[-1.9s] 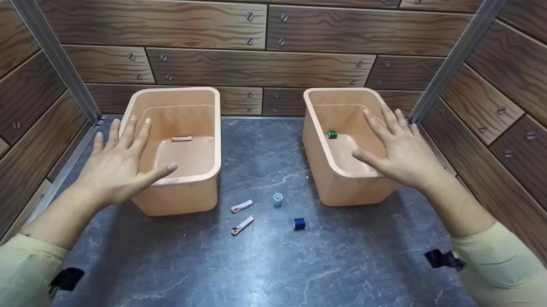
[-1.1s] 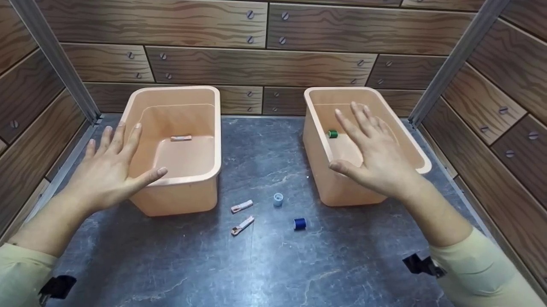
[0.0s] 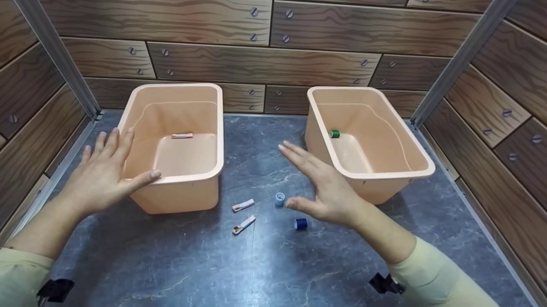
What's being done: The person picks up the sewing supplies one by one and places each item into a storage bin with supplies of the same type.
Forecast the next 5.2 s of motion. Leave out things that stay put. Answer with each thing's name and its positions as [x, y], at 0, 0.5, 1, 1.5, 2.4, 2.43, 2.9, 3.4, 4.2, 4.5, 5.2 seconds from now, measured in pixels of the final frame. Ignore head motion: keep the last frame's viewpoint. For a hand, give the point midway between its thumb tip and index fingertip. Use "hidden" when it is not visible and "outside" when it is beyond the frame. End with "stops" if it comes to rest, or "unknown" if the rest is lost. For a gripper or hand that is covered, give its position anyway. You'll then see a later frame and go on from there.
right hand: [291, 178] [272, 186] [259, 201] [257, 213] [259, 218] stops

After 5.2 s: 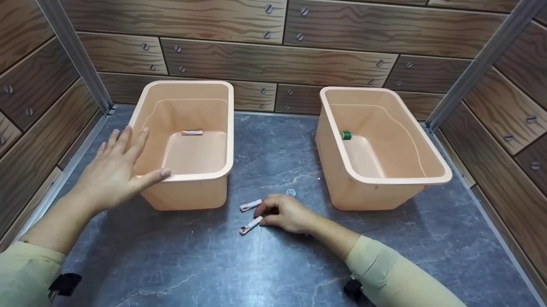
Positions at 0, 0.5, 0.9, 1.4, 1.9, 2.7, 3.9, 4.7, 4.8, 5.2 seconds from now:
white-wrapped brown thread skein: [251, 225] [251, 225] [250, 225] [250, 224] [250, 221] [248, 218] [249, 199] [243, 159] [241, 155] [237, 139]
right hand: [266, 222] [266, 223] [266, 223] [266, 221] [266, 219] [265, 216] [269, 200] [264, 163] [263, 159] [258, 145]

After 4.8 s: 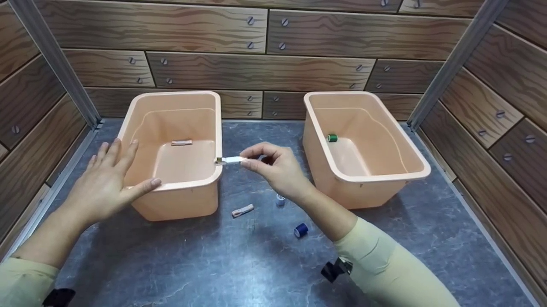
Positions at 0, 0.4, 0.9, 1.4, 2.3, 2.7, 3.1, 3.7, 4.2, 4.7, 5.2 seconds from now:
white-wrapped brown thread skein: [229, 160] [224, 146] [215, 132] [212, 119] [204, 99] [199, 96] [204, 95] [192, 101] [188, 103] [184, 104] [184, 107]
right hand: [251, 163] [245, 150] [238, 138] [234, 125] [225, 107] [220, 104] [223, 104] [212, 107] [207, 109] [203, 110] [204, 112]

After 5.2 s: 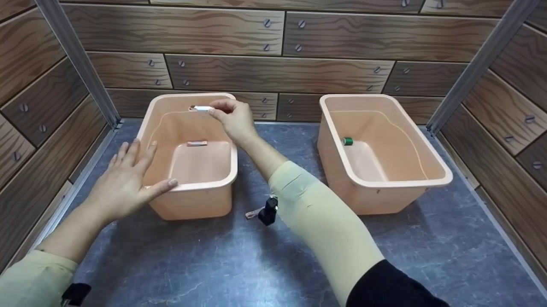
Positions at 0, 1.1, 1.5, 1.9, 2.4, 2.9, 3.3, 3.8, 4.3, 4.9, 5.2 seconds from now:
white-wrapped brown thread skein: [201, 109] [203, 115] [228, 150] stops
right hand: [220, 114] [220, 117] [219, 116] [223, 113] [234, 107] [239, 104] [240, 104] [243, 108] [249, 120] [259, 142] [261, 157]

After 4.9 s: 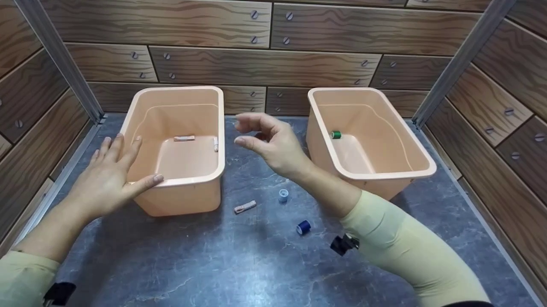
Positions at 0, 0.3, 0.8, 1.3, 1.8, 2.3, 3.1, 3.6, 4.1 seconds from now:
right hand: [247, 135] [249, 151] [254, 171] [256, 186] [255, 191] [259, 192] [259, 197] [256, 200] [259, 203]

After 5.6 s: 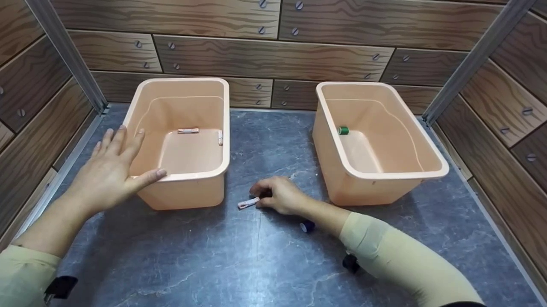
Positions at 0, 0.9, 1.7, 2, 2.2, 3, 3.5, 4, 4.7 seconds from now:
white-wrapped pink thread skein: [249, 203] [249, 203] [249, 201] [248, 200] [247, 199] [246, 196] [246, 194] [245, 191] [249, 184]
right hand: [262, 203] [262, 203] [262, 199] [262, 199] [262, 197] [261, 196] [260, 192] [260, 191] [264, 185]

